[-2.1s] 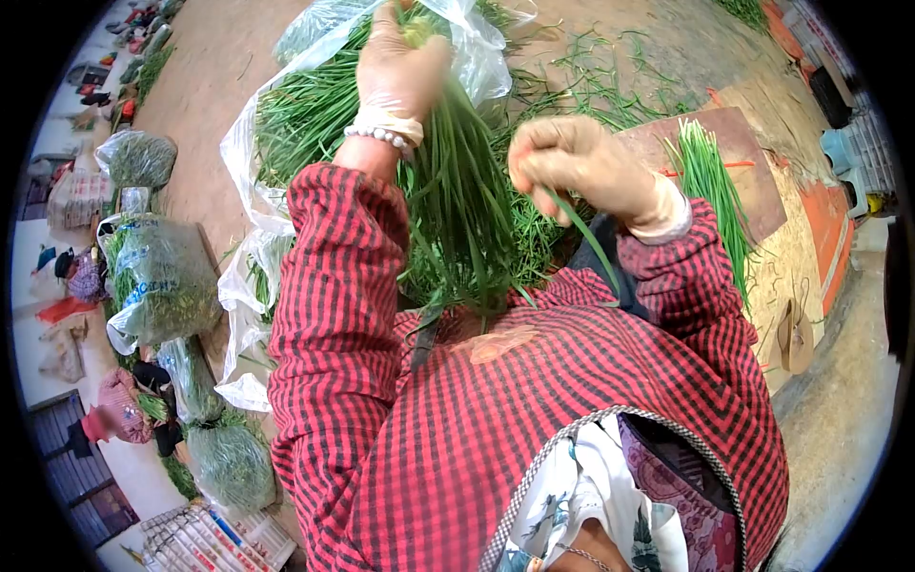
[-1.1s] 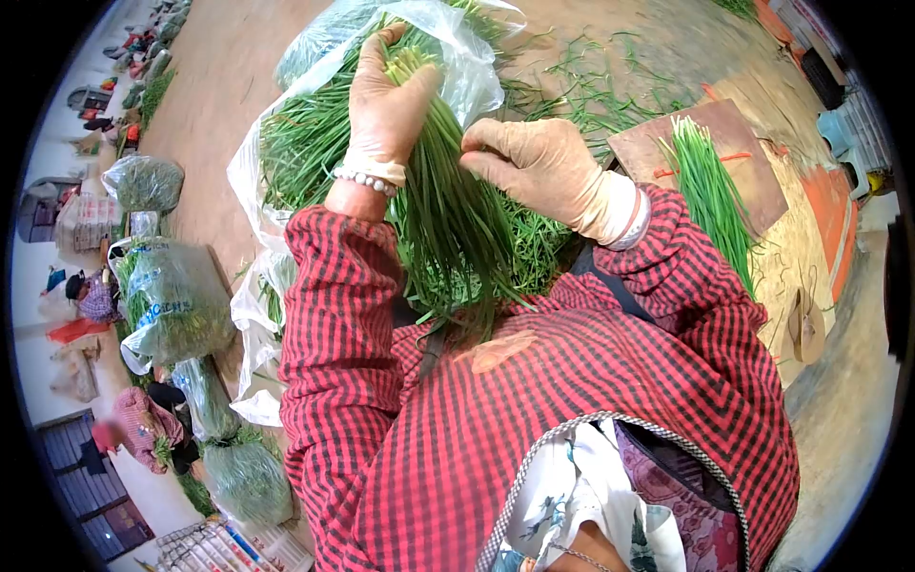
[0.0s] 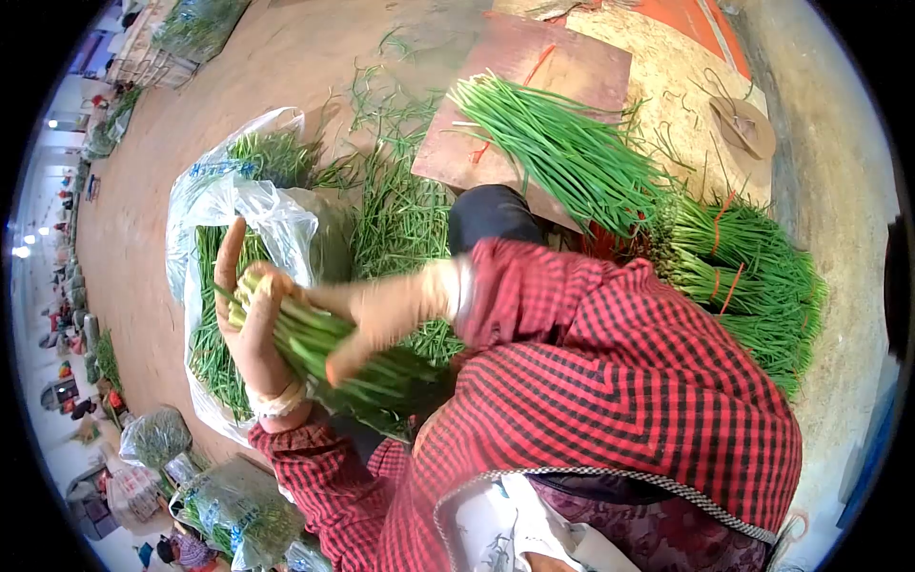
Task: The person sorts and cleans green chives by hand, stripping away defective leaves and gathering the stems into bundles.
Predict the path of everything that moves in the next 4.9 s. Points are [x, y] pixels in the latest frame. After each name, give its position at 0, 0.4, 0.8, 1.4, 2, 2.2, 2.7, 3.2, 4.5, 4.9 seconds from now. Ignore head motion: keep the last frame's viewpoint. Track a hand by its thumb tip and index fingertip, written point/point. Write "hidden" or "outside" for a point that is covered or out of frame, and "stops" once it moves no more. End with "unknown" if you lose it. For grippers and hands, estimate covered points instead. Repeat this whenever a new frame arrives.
bunch of green chives: [332, 350] [523, 117] [527, 125] hidden hidden hidden hidden hidden hidden hidden
stack of cleaned chives: [558, 146] [558, 146] [527, 142] [509, 124] [493, 138] [493, 138] [513, 131] stops
bunch of green chives: hidden hidden hidden hidden hidden hidden [235, 319] [215, 376] [426, 244] [392, 237]
left hand: [271, 282]/[239, 227] [315, 184]/[319, 162] [463, 124]/[472, 131] [484, 122]/[477, 112] [438, 161]/[427, 147] [282, 243]/[267, 232] [260, 279]/[218, 268] [187, 390]/[181, 379] [381, 252]/[422, 229] [375, 259]/[416, 251]
right hand: [331, 371]/[282, 292] [454, 86]/[419, 54] [501, 98]/[502, 72] [474, 101]/[470, 84] [482, 118]/[482, 68] [486, 116]/[484, 65] [491, 114]/[485, 64] [413, 113]/[385, 70] [439, 246]/[438, 224] [397, 235]/[408, 212]

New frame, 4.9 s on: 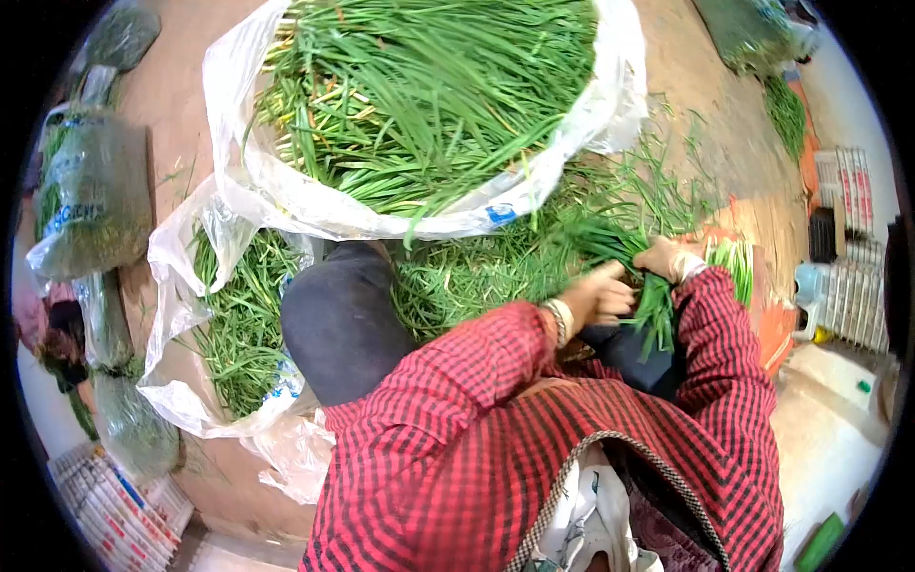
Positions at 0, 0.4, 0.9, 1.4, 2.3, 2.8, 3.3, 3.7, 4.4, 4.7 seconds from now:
bunch of green chives: [629, 260] [603, 306] [660, 333] [591, 371] [566, 413] [547, 409] [534, 361] [535, 368] [553, 372] [552, 372]
left hand: [621, 263]/[629, 294] [617, 275]/[620, 281] [612, 397]/[606, 377] [532, 465]/[524, 427] [530, 480]/[523, 456] [517, 468]/[516, 434] [502, 442]/[502, 415] [519, 430]/[516, 409] [519, 449]/[512, 426] [516, 450]/[508, 428]
right hand: [632, 264]/[643, 259] [625, 336]/[632, 301] [754, 273]/[735, 245] [732, 231]/[707, 225] [704, 265]/[708, 235] [583, 375]/[570, 355] [681, 297]/[690, 262] [626, 319]/[620, 285] [650, 294]/[642, 281] [693, 250]/[689, 237]

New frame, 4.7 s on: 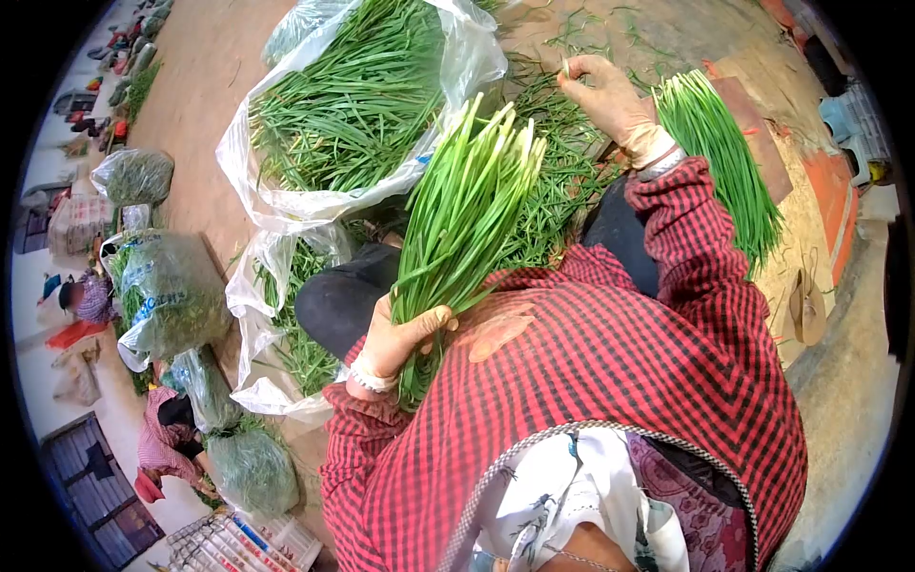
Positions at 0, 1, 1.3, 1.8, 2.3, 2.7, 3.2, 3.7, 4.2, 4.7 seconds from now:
bunch of green chives: [455, 229] [468, 247] [481, 230] [476, 213] [491, 234] [500, 249] [504, 254] [488, 262] [486, 255] [482, 231]
left hand: [449, 307]/[448, 295] [465, 300]/[472, 286] [465, 306]/[466, 294] [452, 295]/[444, 243] [433, 314]/[439, 254] [416, 301]/[447, 253] [420, 307]/[448, 262] [416, 306]/[439, 261] [417, 305]/[437, 258] [425, 300]/[419, 248]
right hand: [551, 83]/[554, 79] [480, 170]/[472, 167] [590, 97]/[582, 96] [521, 163]/[500, 134] [569, 120]/[580, 120] [504, 184]/[517, 163] [568, 122]/[570, 130] [534, 186]/[540, 173] [532, 184]/[540, 180] [569, 146]/[558, 143]

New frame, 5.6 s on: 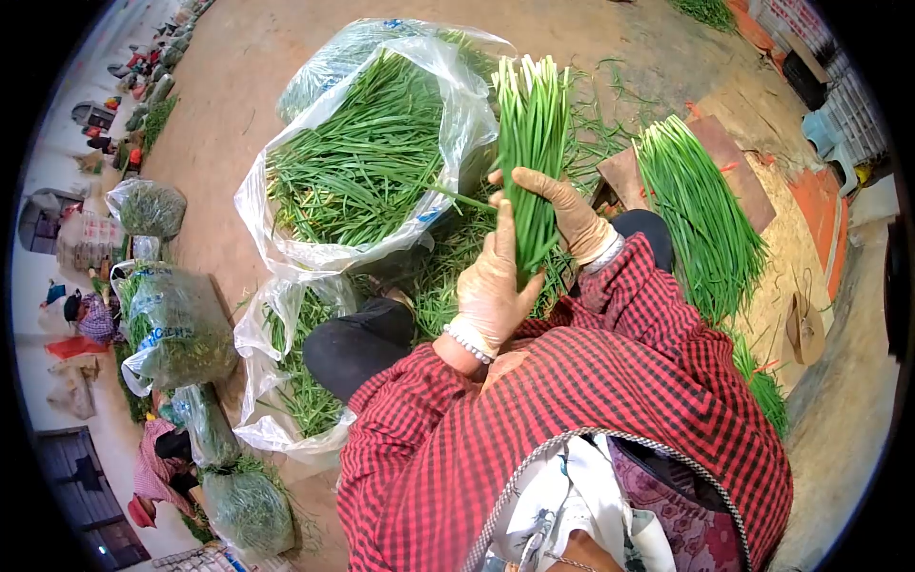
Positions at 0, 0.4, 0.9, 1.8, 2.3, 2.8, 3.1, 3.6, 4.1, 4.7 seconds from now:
bunch of green chives: [530, 179] [479, 184] [469, 255] [502, 265] [501, 265] [422, 237] [416, 242] [398, 245] [393, 247] [415, 241]
left hand: [532, 277]/[501, 203] [466, 175]/[450, 150] [448, 191]/[443, 167] [488, 190]/[465, 166] [481, 207]/[482, 177] [356, 165]/[360, 140] [370, 159]/[366, 145] [305, 184]/[313, 169] [304, 179]/[306, 172] [385, 164]/[378, 161]
right hand: [520, 172]/[503, 169] [498, 232]/[506, 154] [474, 284]/[473, 218] [454, 193]/[464, 179] [463, 186]/[470, 190] [497, 111]/[493, 108] [412, 208]/[428, 191] [484, 183]/[480, 161] [484, 274]/[497, 263] [458, 264]/[468, 265]

